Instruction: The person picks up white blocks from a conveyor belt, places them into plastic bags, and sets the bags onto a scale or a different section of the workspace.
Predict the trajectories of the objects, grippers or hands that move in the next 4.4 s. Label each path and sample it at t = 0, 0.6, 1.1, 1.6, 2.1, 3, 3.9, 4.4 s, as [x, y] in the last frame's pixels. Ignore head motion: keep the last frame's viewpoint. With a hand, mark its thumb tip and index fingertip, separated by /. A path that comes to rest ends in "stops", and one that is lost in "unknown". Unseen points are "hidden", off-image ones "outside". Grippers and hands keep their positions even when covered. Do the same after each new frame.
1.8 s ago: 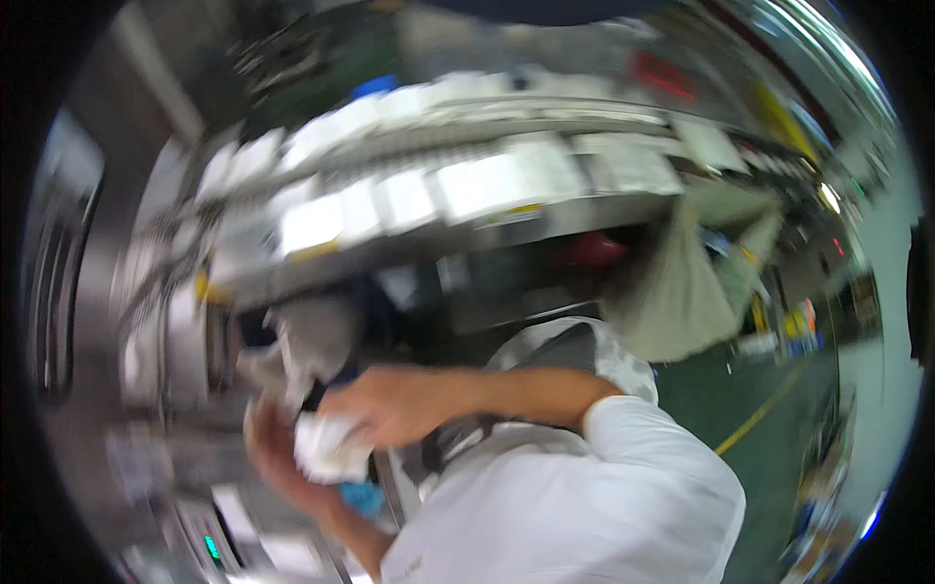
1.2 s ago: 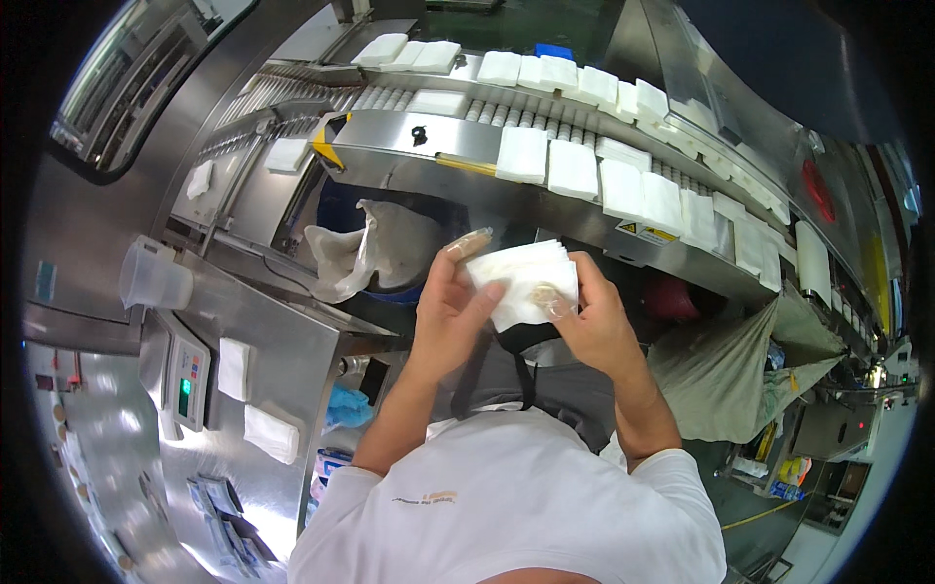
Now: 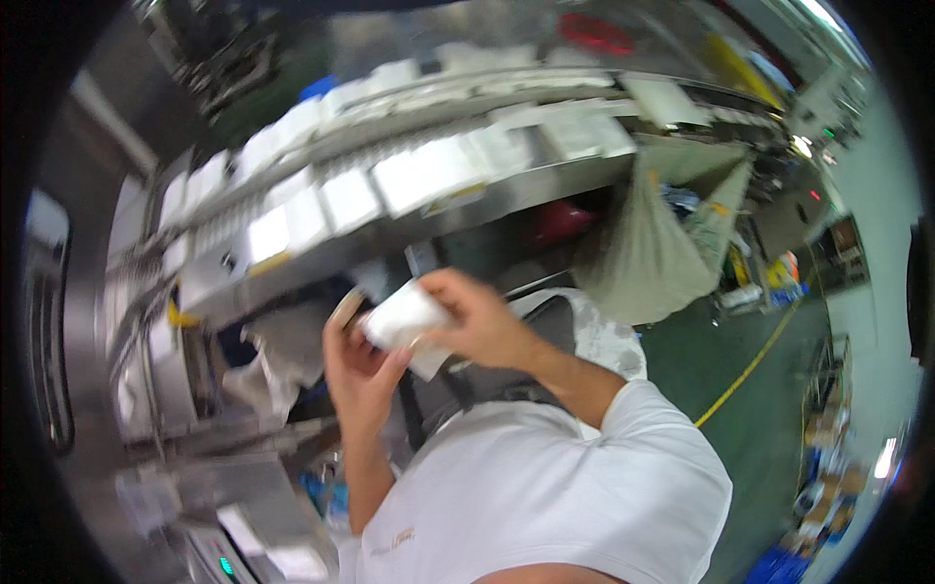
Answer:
white folded wipe stack: [406, 323] [435, 318] [452, 329] [458, 319] [454, 323] [442, 283] [428, 289] [423, 146]
left hand: [410, 349]/[360, 298] [438, 354]/[385, 294] [433, 354]/[416, 302] [454, 331]/[435, 295] [446, 329]/[420, 294] [433, 311]/[391, 264] [420, 308]/[376, 267] [380, 298]/[344, 268]
right hand: [423, 338]/[418, 289] [446, 308]/[449, 286] [460, 321]/[451, 296] [473, 312]/[475, 286] [468, 307]/[463, 284] [470, 265]/[460, 262] [451, 300]/[444, 269] [433, 144]/[433, 137]

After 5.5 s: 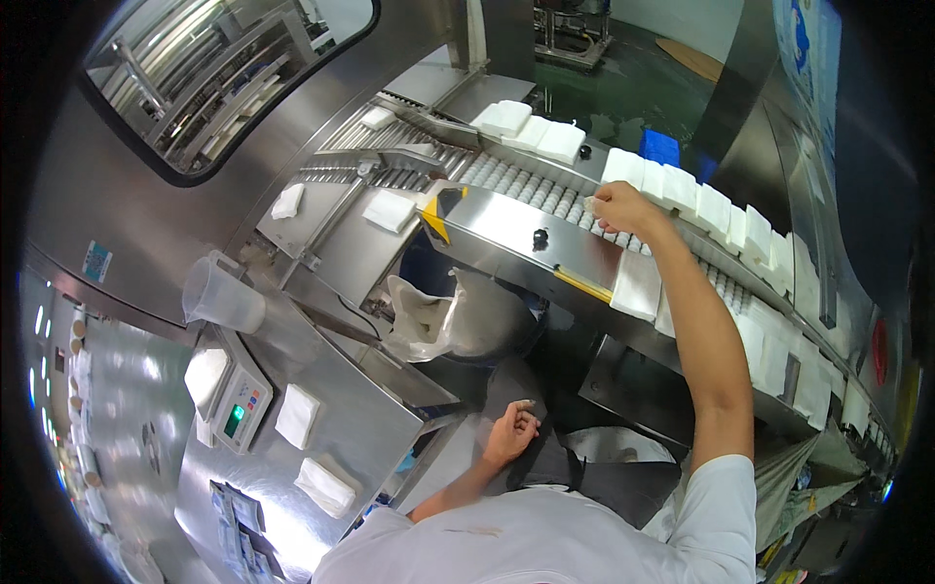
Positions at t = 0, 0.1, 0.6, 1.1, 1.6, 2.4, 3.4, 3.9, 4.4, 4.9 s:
white folded wipe stack: [377, 117] [377, 117] [377, 117] [451, 173] [574, 281] [718, 443] [601, 122] hidden hidden hidden
white folded wipe stack: hidden hidden hidden hidden hidden hidden [386, 127] [475, 146] [704, 428] [660, 484]
white folded wipe stack: [774, 370] [774, 370] [774, 370] [774, 370] [774, 370] hidden hidden hidden [788, 366] [766, 314]
left hand: [534, 421]/[530, 406] [534, 419]/[531, 406] [529, 418]/[529, 405] [519, 404]/[519, 391] [531, 397]/[558, 383] [683, 415]/[689, 362] [388, 137]/[380, 116] [466, 166]/[474, 141] [681, 455]/[710, 422] [645, 509]/[667, 484]
right hand: [592, 202]/[593, 210] [575, 194]/[579, 204] [490, 147]/[503, 164] [489, 160]/[496, 165] [593, 267]/[607, 240] [734, 417]/[736, 377] [683, 249]/[694, 231] [548, 223]/[547, 193] [744, 414]/[784, 368] [821, 354]/[835, 335]

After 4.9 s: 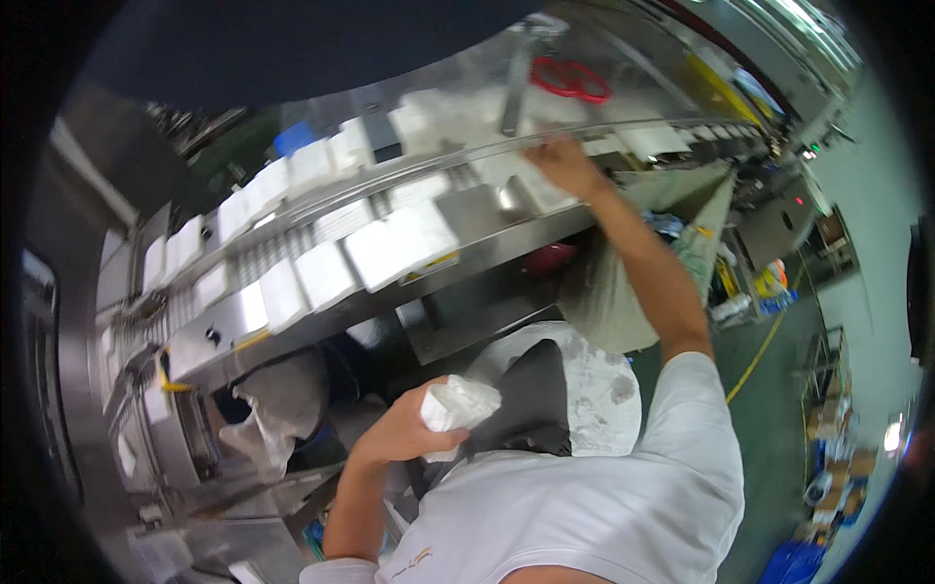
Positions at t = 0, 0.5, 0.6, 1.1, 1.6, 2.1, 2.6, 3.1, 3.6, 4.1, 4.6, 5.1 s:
white folded wipe stack: [457, 407] [436, 419] [435, 427] [435, 436] [441, 435] [426, 438] [399, 416] [434, 414] [433, 419] [418, 388] [489, 346] [664, 301]
white folded wipe stack: hidden hidden hidden hidden [377, 197] [356, 174] [437, 387] [462, 370] [473, 393] [497, 347] [533, 355] [675, 322]
left hand: [465, 438]/[469, 399] [450, 446]/[450, 412] [450, 450]/[451, 415] [450, 458]/[454, 422] [452, 459]/[447, 421] [441, 461]/[443, 416] [409, 425]/[435, 363] [468, 430]/[453, 361] [460, 448]/[473, 380] [453, 393]/[436, 341] [525, 358]/[495, 301] [677, 314]/[664, 285]
right hand: [517, 153]/[518, 125] [423, 164]/[434, 169] [448, 156]/[460, 154] [346, 202]/[368, 202] [369, 182]/[372, 177] [339, 196]/[360, 191] [458, 363]/[435, 326] [480, 399]/[467, 332] [497, 401]/[467, 366] [511, 364]/[510, 337] [544, 355]/[545, 333] [727, 282]/[718, 276]

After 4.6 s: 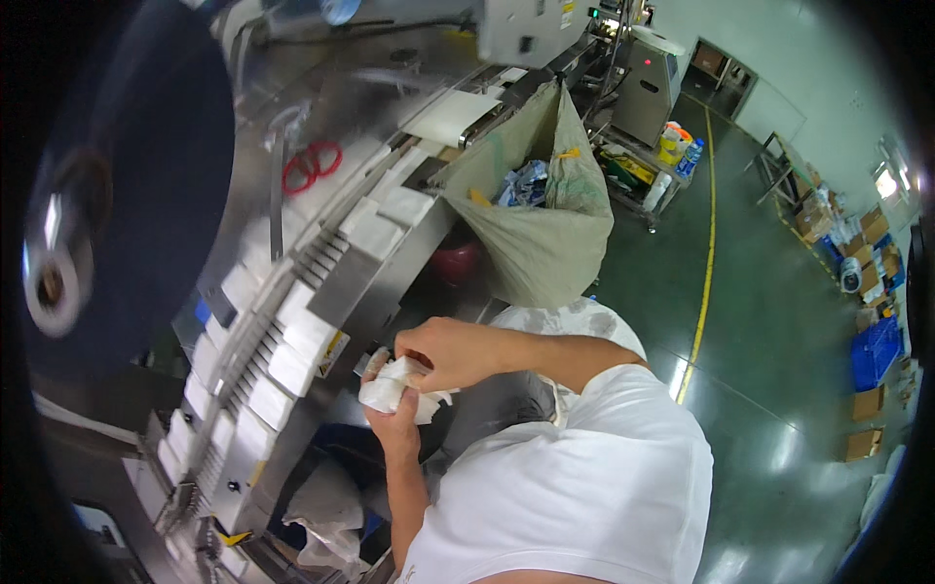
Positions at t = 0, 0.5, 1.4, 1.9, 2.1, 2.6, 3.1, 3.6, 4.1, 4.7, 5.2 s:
white folded wipe stack: [389, 394] [520, 261] [600, 246] [636, 239] [631, 304] [516, 356] [397, 342] [362, 421] [332, 474] [307, 482] [286, 488]
white folded wipe stack: [421, 383] [546, 270] [612, 235] [641, 220] [639, 272] [533, 311] [441, 331] [394, 425] [355, 475] [322, 473] [295, 470]
white folded wipe stack: hidden hidden hidden [547, 101] [556, 212] [494, 271] [389, 278] [323, 323] [259, 321] hidden hidden
left hand: [415, 388]/[379, 357] [540, 263]/[519, 245] [626, 220]/[602, 236] [646, 228]/[616, 231] [642, 283]/[592, 286] [551, 331]/[469, 320] [418, 329]/[381, 324] [381, 421]/[365, 395] [347, 480]/[331, 444] [306, 475]/[280, 459] [297, 485]/[267, 470]
right hand: [419, 381]/[415, 362] [577, 199]/[569, 198] [525, 74]/[519, 71] [555, 95]/[543, 88] [563, 201]/[534, 197] [522, 272]/[481, 266] [410, 275]/[391, 275] [340, 314]/[327, 306] [255, 314]/[257, 300] [275, 315]/[272, 304] [299, 470]/[290, 458]

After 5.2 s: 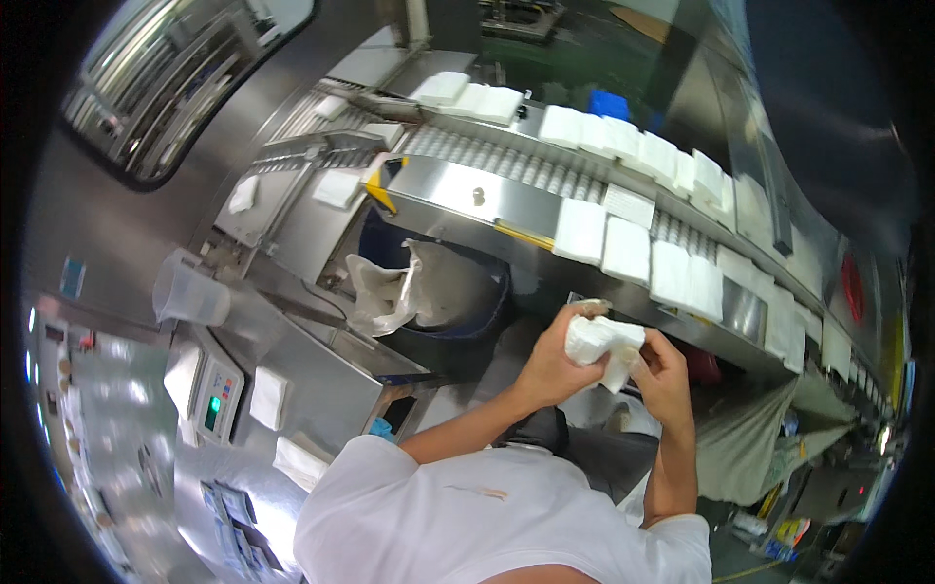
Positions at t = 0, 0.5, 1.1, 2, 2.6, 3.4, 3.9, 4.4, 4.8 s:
white folded wipe stack: [586, 340] [581, 366] [605, 378] [569, 394] [606, 389] [594, 368] [591, 401] [594, 404] [619, 386]
white folded wipe stack: [621, 350] [624, 384] [641, 402] [610, 420] [663, 399] [731, 333] [725, 278] [720, 293] [720, 293]
white folded wipe stack: hidden hidden [655, 235] [659, 201] [761, 295] hidden hidden hidden hidden
left hand: [604, 359]/[598, 308] [603, 390]/[607, 344] [619, 407]/[626, 363] [585, 423]/[595, 385] [628, 412]/[632, 372] [616, 391]/[622, 356] [606, 427]/[613, 391] [608, 430]/[618, 392] [628, 407]/[634, 361]
right hand: [623, 356]/[623, 335] [625, 402]/[641, 374] [709, 345]/[709, 326] [690, 187]/[683, 192] [654, 432]/[674, 392] [737, 340]/[752, 325] [731, 288]/[744, 282] [727, 301]/[742, 302] [624, 416]/[650, 382]

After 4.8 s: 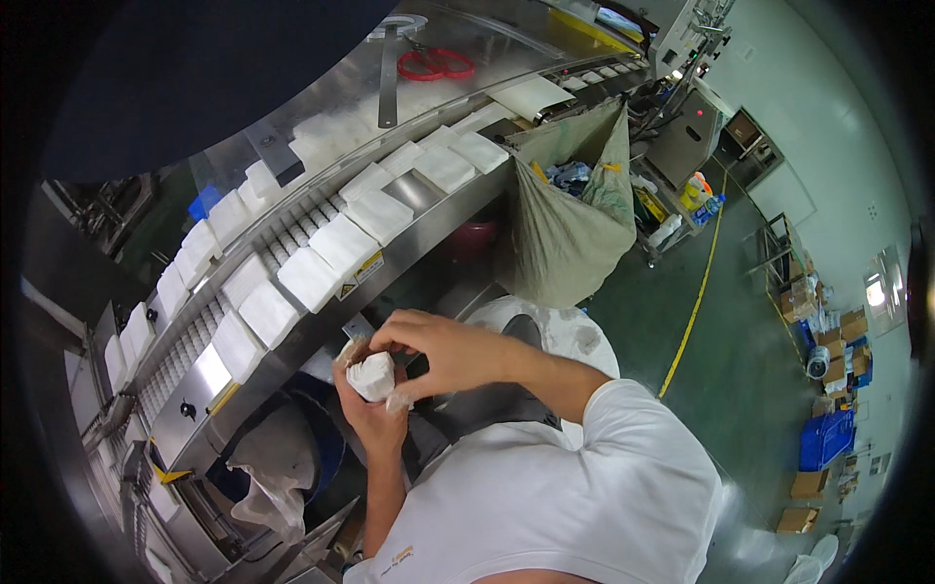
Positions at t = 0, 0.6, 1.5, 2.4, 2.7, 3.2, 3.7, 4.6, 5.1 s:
white folded wipe stack: [373, 377] [390, 359] [402, 351] [352, 350] [367, 342] [396, 343] [408, 349] [430, 358] [399, 353]
left hand: [405, 373]/[364, 347] [402, 379]/[376, 347] [408, 378]/[382, 349] [370, 384]/[303, 357] [378, 369]/[319, 344] [356, 360]/[342, 330] [407, 365]/[360, 326] [426, 376]/[401, 332] [401, 376]/[361, 337]
right hand: [395, 391]/[384, 346] [421, 368]/[400, 340] [419, 351]/[409, 323] [370, 347]/[358, 310] [387, 343]/[379, 305] [417, 345]/[415, 295] [432, 366]/[426, 301] [447, 362]/[436, 334] [419, 348]/[410, 331]

